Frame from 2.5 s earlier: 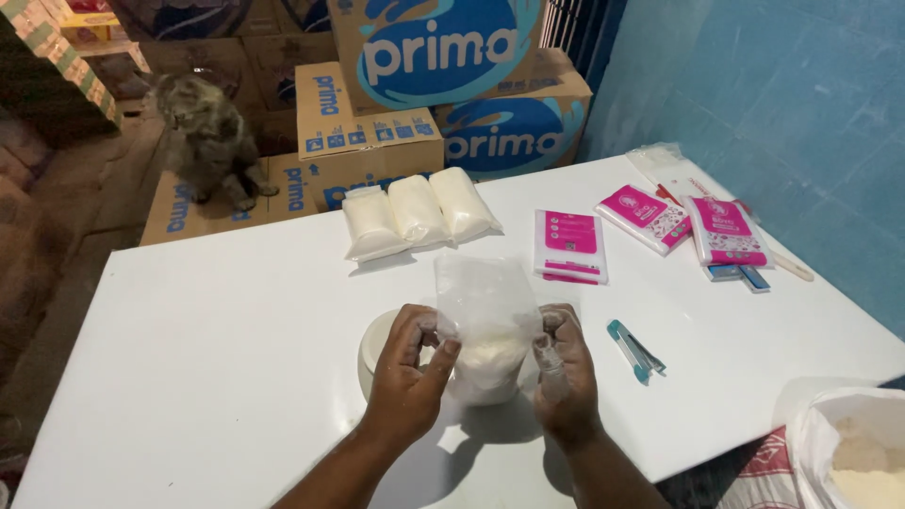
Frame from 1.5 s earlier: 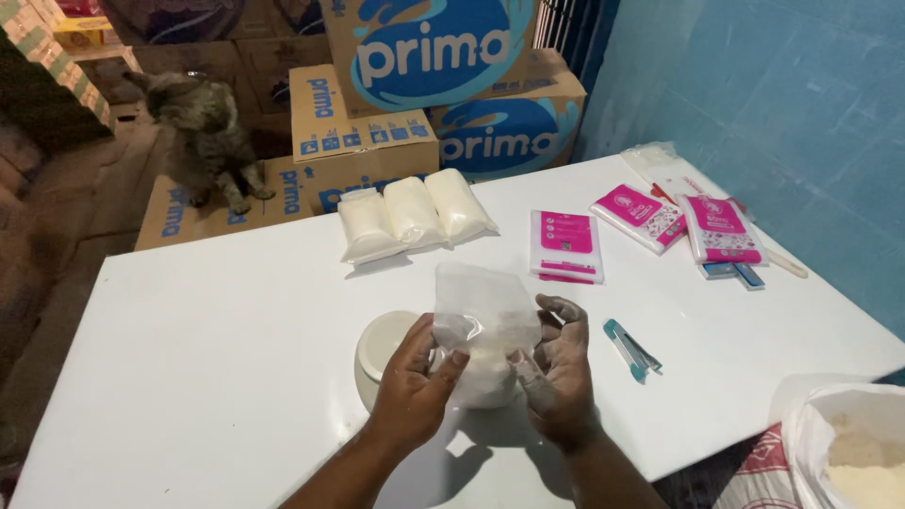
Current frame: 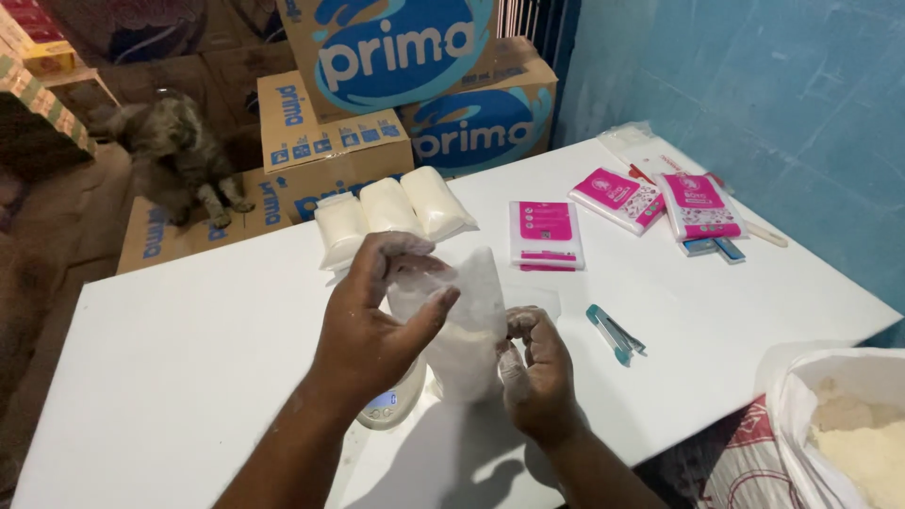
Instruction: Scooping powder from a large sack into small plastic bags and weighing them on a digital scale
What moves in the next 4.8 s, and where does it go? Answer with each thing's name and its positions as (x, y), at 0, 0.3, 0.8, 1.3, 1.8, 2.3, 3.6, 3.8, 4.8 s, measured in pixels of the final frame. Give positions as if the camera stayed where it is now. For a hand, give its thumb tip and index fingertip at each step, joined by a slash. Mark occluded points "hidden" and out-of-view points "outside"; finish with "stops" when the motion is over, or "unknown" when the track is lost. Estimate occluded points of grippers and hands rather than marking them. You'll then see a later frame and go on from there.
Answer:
clear plastic bag of white powder: (464, 342) (466, 343) (464, 347) (458, 349) (460, 351) (462, 358) stops
left hand: (453, 301)/(429, 256) (445, 283)/(441, 248) (429, 340)/(429, 326) (424, 338)/(422, 342) (455, 354)/(456, 326) (439, 349)/(446, 334) (409, 332)/(412, 346) (432, 345)/(428, 340) (424, 334)/(430, 346)
right hand: (505, 346)/(502, 343) (516, 343)/(512, 342) (511, 338)/(510, 337) (506, 335)/(504, 345) (510, 333)/(502, 334) (509, 329)/(503, 340) (517, 326)/(516, 340) (506, 333)/(503, 343) (509, 323)/(509, 340)

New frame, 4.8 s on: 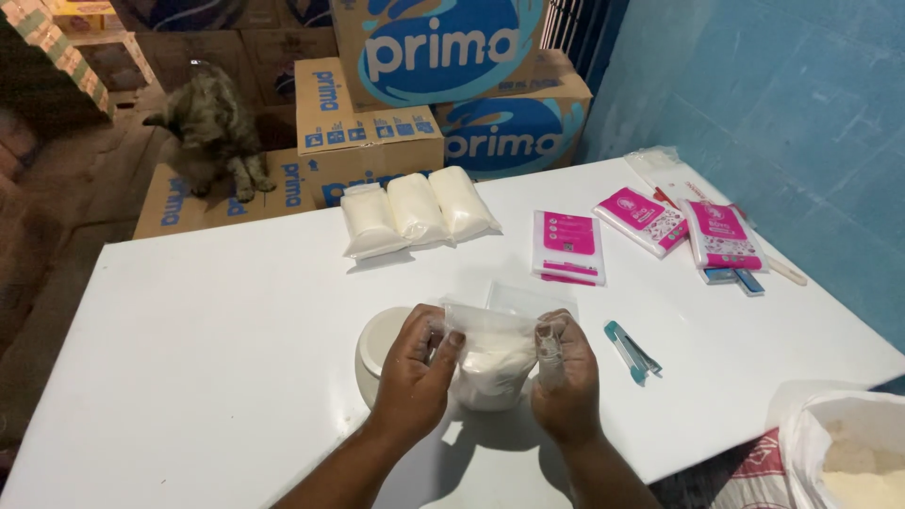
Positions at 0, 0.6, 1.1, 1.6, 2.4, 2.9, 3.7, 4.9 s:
left hand: (459, 330)/(462, 343) (454, 324)/(449, 346) (446, 326)/(448, 338) (455, 334)/(463, 331) (462, 335)/(456, 337) (461, 332)/(459, 340) (452, 325)/(453, 326) (459, 323)/(444, 354)
right hand: (541, 329)/(540, 345) (539, 355)/(534, 343) (544, 354)/(548, 348) (557, 352)/(557, 346) (562, 353)/(552, 344) (542, 352)/(549, 353) (555, 366)/(556, 340) (535, 365)/(531, 348)

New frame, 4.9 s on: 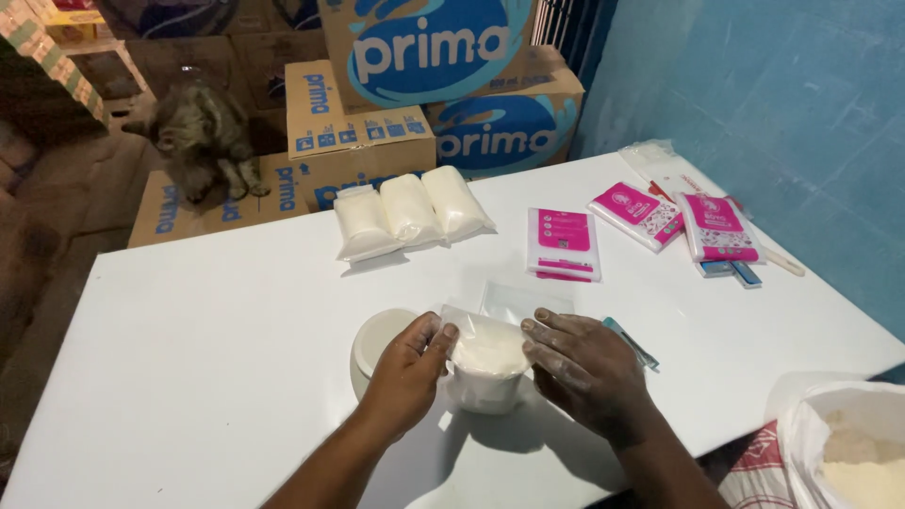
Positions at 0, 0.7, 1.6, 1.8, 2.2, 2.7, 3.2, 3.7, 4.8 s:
clear plastic bag of white powder: (488, 362) (498, 364) (486, 357) (504, 355) stops
left hand: (454, 325)/(439, 356) (506, 382)/(523, 318) (492, 412)/(510, 380) (495, 408)/(513, 382) (497, 409)/(513, 384) (490, 386)/(481, 393) (498, 398)/(484, 385) (487, 382)/(469, 388) (487, 374)/(472, 325)
right hand: (531, 364)/(526, 348) (510, 422)/(510, 399) (527, 406)/(521, 389) (560, 393)/(556, 378) (561, 393)/(558, 374) (566, 379)/(560, 372) (569, 372)/(568, 374) (584, 358)/(592, 372) (567, 391)/(565, 376)

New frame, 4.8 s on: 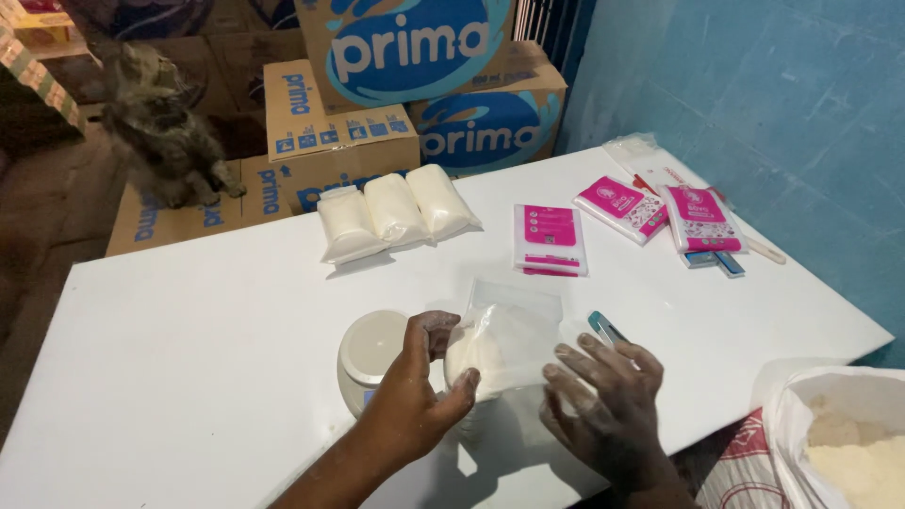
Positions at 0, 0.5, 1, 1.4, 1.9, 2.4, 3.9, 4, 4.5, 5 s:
clear plastic bag of white powder: (492, 358) (490, 356) (473, 357) (468, 361) (482, 360) (491, 360) (504, 365) (503, 367) (507, 380) (507, 397)
left hand: (475, 375)/(458, 327) (476, 375)/(458, 323) (479, 379)/(449, 314) (482, 378)/(453, 312) (483, 379)/(462, 310) (480, 377)/(475, 329) (481, 385)/(491, 344) (479, 382)/(491, 342) (489, 389)/(506, 357) (484, 386)/(501, 367)
right hand: (555, 389)/(553, 375) (578, 374)/(575, 365) (491, 340)/(470, 308) (486, 335)/(484, 330) (515, 345)/(497, 325) (530, 318)/(524, 295) (572, 351)/(576, 344) (593, 341)/(588, 333) (519, 429)/(516, 381) (425, 409)/(475, 346)

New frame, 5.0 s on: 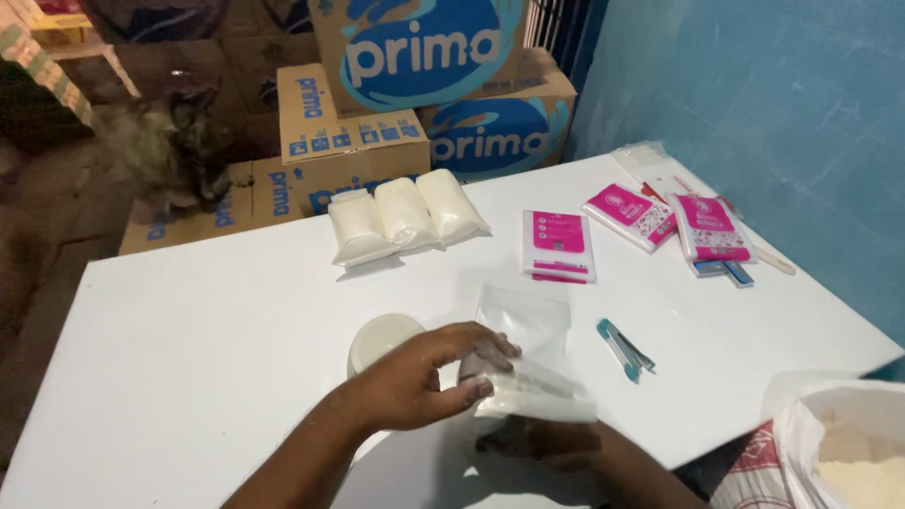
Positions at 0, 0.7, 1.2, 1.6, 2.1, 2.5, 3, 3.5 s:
clear plastic bag of white powder: (512, 392) (483, 386) (483, 400) (491, 394) (482, 372) (481, 374) (481, 381) (488, 387)
left hand: (489, 380)/(506, 362) (466, 362)/(486, 331) (465, 402)/(471, 371) (468, 401)/(468, 389) (469, 381)/(458, 363) (464, 378)/(459, 359) (463, 370)/(462, 367) (458, 396)/(465, 379)
right hand: (432, 401)/(481, 341) (502, 395)/(498, 365) (490, 410)/(478, 372) (496, 403)/(513, 390) (504, 373)/(495, 374) (490, 363)/(472, 351) (495, 362)/(478, 335) (506, 368)/(499, 376)

